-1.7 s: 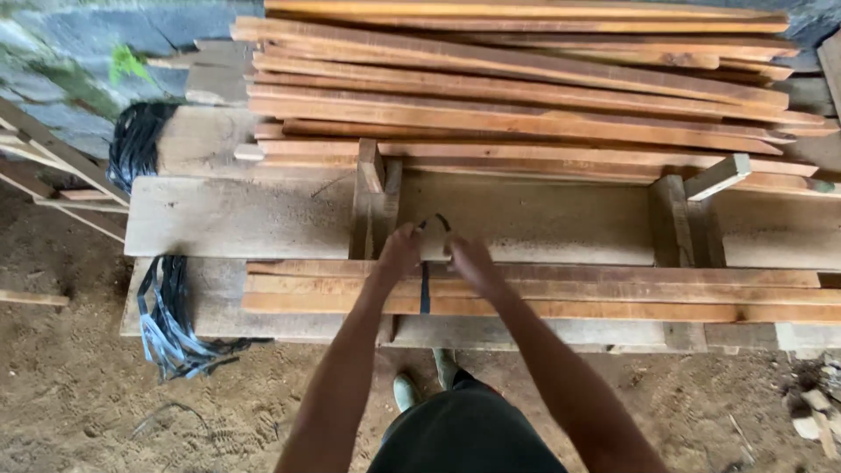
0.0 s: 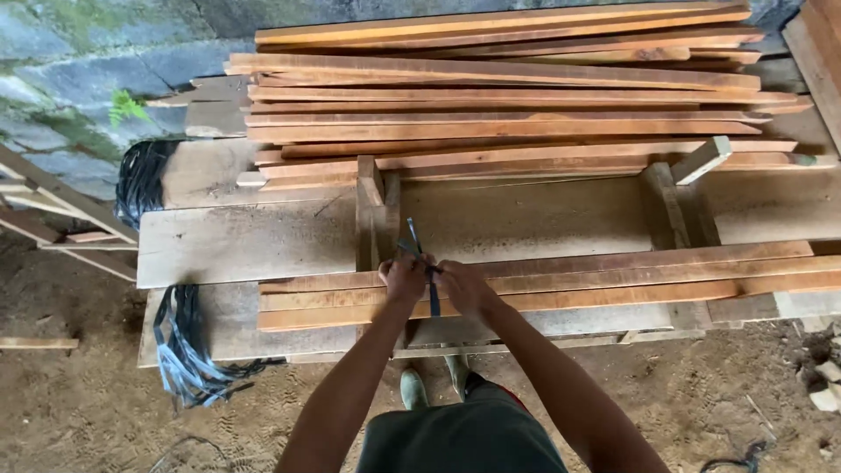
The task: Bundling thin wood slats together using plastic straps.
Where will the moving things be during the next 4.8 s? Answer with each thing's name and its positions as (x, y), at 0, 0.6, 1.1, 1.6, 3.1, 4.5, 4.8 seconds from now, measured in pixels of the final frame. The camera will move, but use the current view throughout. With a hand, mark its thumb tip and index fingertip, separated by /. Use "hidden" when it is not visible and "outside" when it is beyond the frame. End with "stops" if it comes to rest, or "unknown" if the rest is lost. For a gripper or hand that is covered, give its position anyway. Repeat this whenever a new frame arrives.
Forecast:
right hand: (443, 271)/(433, 273) (444, 252)/(438, 246) (404, 229)/(407, 223) (424, 261)/(429, 259) (429, 268)/(429, 265) (430, 268)/(431, 271) (427, 262)/(428, 264)

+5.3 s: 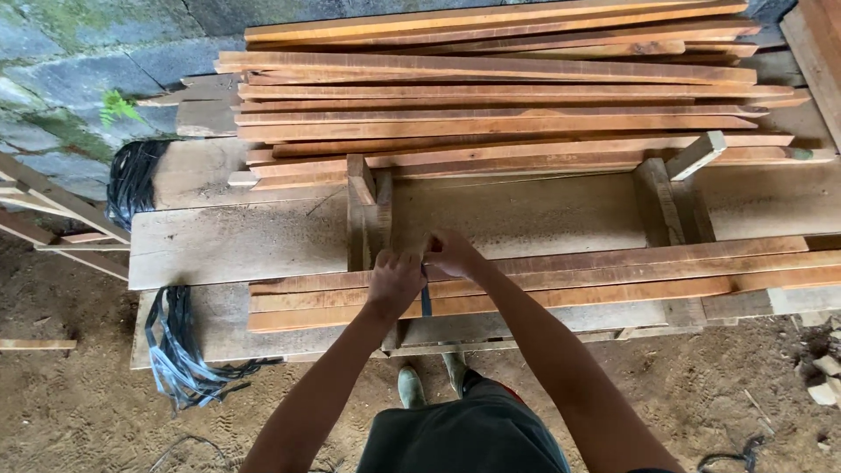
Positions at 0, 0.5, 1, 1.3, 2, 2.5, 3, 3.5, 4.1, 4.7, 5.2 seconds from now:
left hand: (420, 266)/(414, 271) (418, 270)/(408, 270) (431, 260)/(424, 271) (426, 264)/(416, 279) (427, 265)/(427, 272) (426, 273)/(424, 277) (358, 265)/(359, 262) (350, 273)/(338, 260) (345, 286)/(329, 259) (350, 332)/(337, 289) (308, 345)/(317, 305)
right hand: (421, 260)/(430, 254) (430, 249)/(443, 251) (423, 221)/(420, 230) (420, 219)/(423, 232) (422, 216)/(432, 227) (424, 233)/(427, 236) (441, 241)/(452, 257) (430, 259)/(444, 262) (441, 276)/(459, 251) (408, 301)/(428, 290) (367, 297)/(386, 311)

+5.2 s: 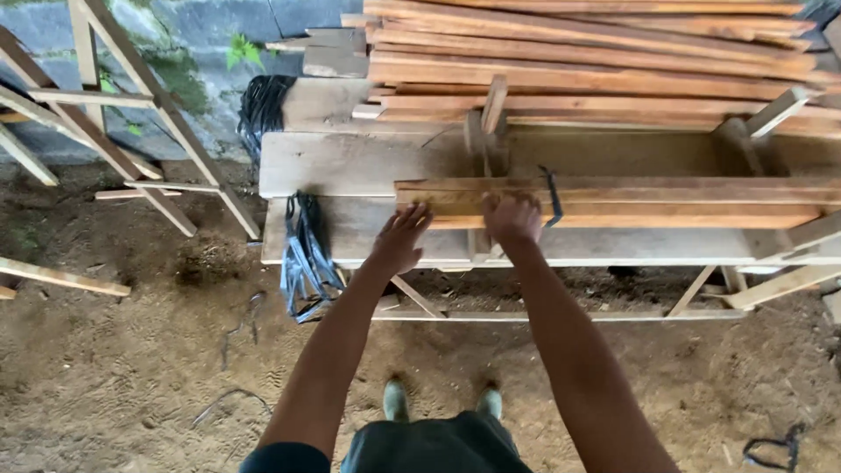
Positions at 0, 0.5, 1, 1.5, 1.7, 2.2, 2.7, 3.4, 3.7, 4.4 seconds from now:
black plastic strap: hidden hidden hidden hidden (300, 213) (370, 211) (467, 217) (554, 225) (616, 234) (651, 186)
left hand: (420, 254)/(433, 216) (417, 256)/(429, 218) (324, 221)/(319, 216) (311, 222)/(322, 217) (321, 215)/(329, 210) (381, 225)/(395, 218) (471, 245)/(477, 250) (536, 214)/(550, 216) (524, 204)/(539, 207) (504, 151)/(515, 155)
right hand: (489, 200)/(504, 215) (491, 204)/(503, 211) (496, 203)/(500, 203) (501, 205)/(506, 205) (501, 203)/(506, 205) (489, 206)/(506, 202) (476, 229)/(470, 232) (595, 251)/(590, 264) (680, 256)/(672, 264) (717, 203)/(710, 204)

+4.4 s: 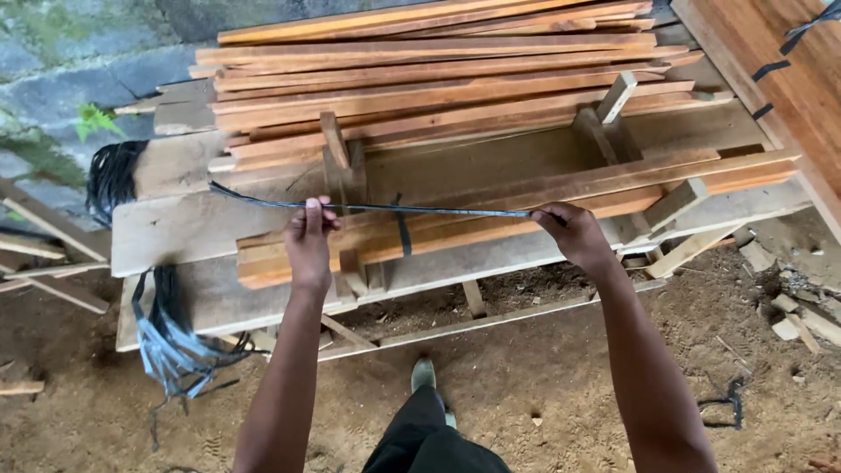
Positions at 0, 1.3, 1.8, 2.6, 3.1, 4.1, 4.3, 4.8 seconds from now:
bundle of thin wood slats: (528, 210) (528, 210) (528, 210) (510, 202) (512, 211) (499, 223) stops
black plastic strap: (467, 212) (568, 140) (606, 128) (648, 73) (605, 121) (577, 188) stops
left hand: (310, 201)/(329, 201) (526, 136)/(530, 129) (542, 137)/(538, 131) (510, 188)/(501, 189) (509, 191)/(501, 190) (562, 251)/(553, 248) (579, 240)/(561, 233) (568, 248)/(564, 240)
right hand: (536, 217)/(532, 219) (586, 153)/(575, 148) (625, 128)/(616, 125) (644, 78)/(633, 79) (607, 118)/(599, 120) (585, 177)/(587, 182) (584, 178)/(587, 182) (576, 176)/(579, 181)

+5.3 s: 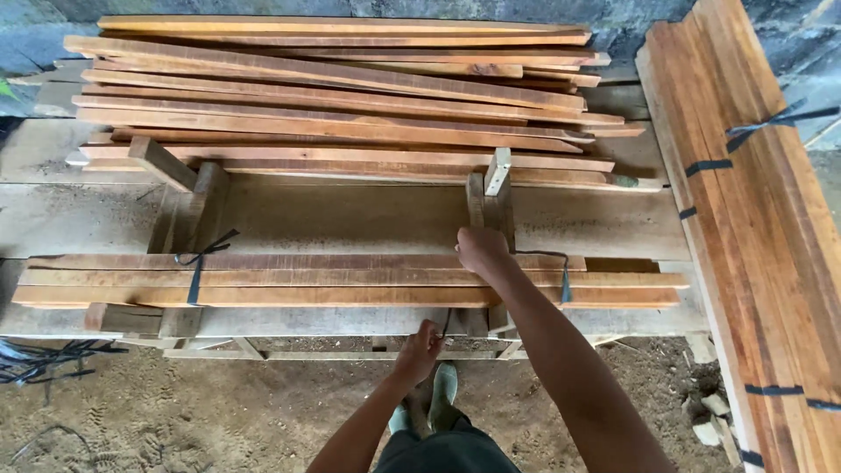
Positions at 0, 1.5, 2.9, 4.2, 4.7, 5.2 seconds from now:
black plastic strap: (457, 250) (453, 277) (450, 252) (457, 259) stops
left hand: (443, 342)/(439, 334) (463, 255)/(465, 256) (455, 241)/(447, 235) (463, 252)/(458, 244) (464, 243)/(452, 251) (458, 253)/(441, 257)
right hand: (462, 254)/(469, 253) (475, 259)/(461, 253) (466, 231)/(465, 227) (464, 231)/(463, 238) (471, 235)/(467, 236) (467, 235)/(465, 229)

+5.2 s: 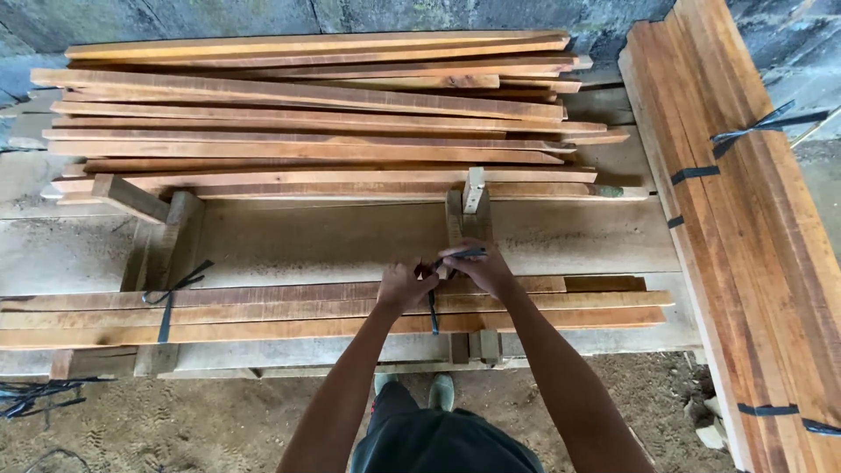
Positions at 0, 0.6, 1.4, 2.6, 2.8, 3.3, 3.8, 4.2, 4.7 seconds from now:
left hand: (438, 276)/(422, 280) (433, 272)/(430, 262) (432, 258)/(429, 257) (428, 261)/(425, 269) (430, 259)/(426, 269) (430, 258)/(426, 259) (433, 265)/(430, 262) stops
right hand: (445, 260)/(442, 253) (444, 260)/(440, 250) (443, 257)/(440, 247) (447, 246)/(445, 236) (446, 248)/(446, 238) (446, 256)/(446, 246) (447, 249)/(451, 254) (447, 239)/(453, 239) (439, 249)/(441, 238)

